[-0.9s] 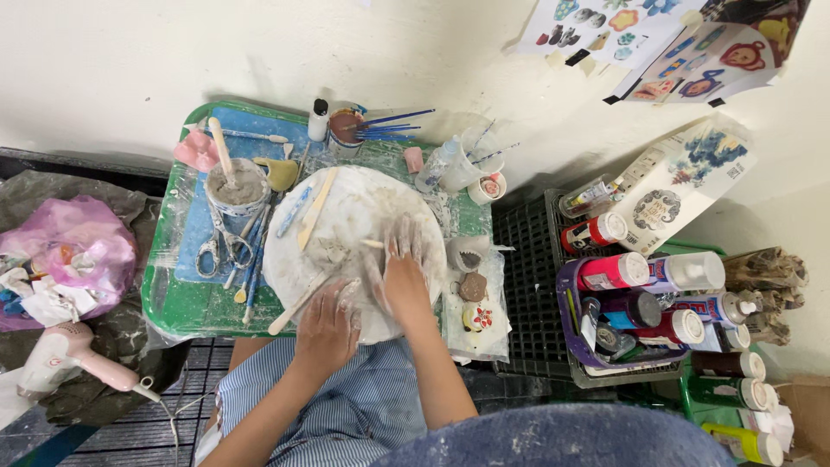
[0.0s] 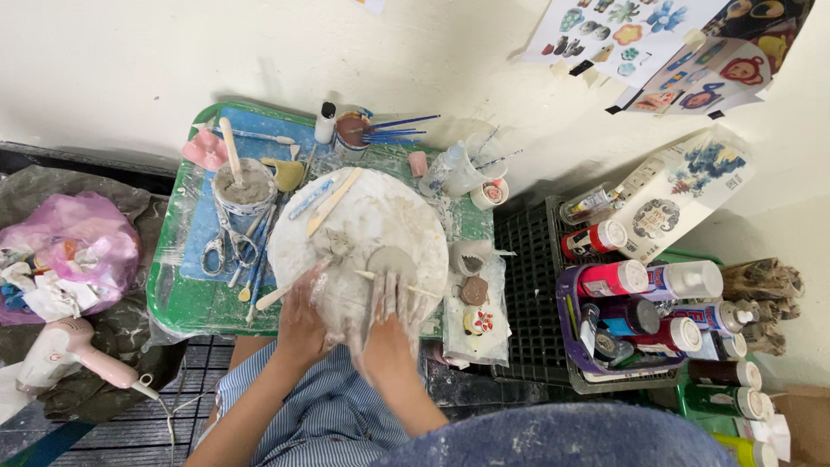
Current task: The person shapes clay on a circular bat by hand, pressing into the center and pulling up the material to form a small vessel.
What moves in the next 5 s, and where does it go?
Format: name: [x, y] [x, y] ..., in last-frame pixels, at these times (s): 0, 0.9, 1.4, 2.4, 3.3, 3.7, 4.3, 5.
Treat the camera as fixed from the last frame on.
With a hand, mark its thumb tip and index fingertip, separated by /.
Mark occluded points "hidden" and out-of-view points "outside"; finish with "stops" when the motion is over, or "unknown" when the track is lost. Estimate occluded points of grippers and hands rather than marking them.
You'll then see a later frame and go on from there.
thin wooden rolling stick: [396, 283] [398, 250] [399, 290] [417, 220] [416, 223] [405, 227] [376, 276] [384, 258]
right hand: [350, 322]/[383, 280] [374, 251]/[396, 222] [351, 327]/[378, 283] [391, 263]/[405, 241] [420, 270]/[426, 254] [429, 252]/[433, 240] [345, 298]/[377, 252] [370, 247]/[401, 229]

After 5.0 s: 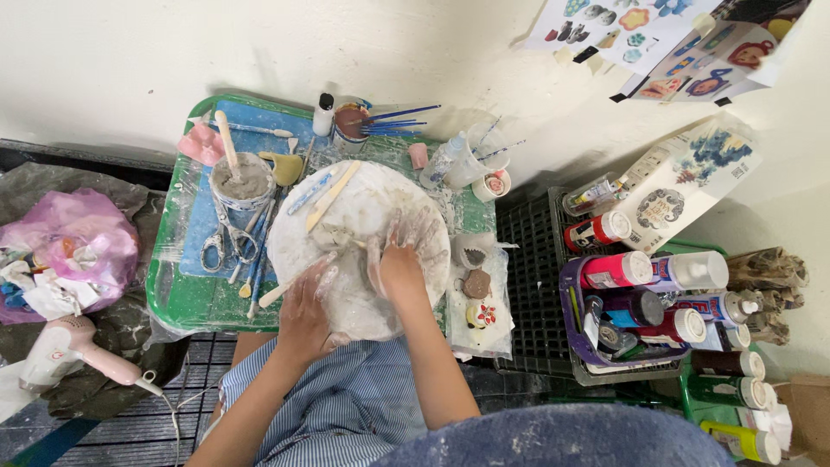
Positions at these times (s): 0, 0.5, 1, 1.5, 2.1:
small rough lump of gray clay: [331, 237] [320, 235] [301, 244] stops
wooden-handled clay tool: [287, 287] [274, 292] [262, 297] [281, 306] [281, 306]
left hand: [351, 339]/[326, 266] [333, 261]/[330, 229] [331, 293]/[308, 272] [352, 334]/[329, 291] [349, 337]/[318, 276]
right hand: [370, 241]/[401, 222] [347, 276]/[378, 237] [361, 259]/[380, 222] [355, 317]/[360, 268] [347, 307]/[356, 260]

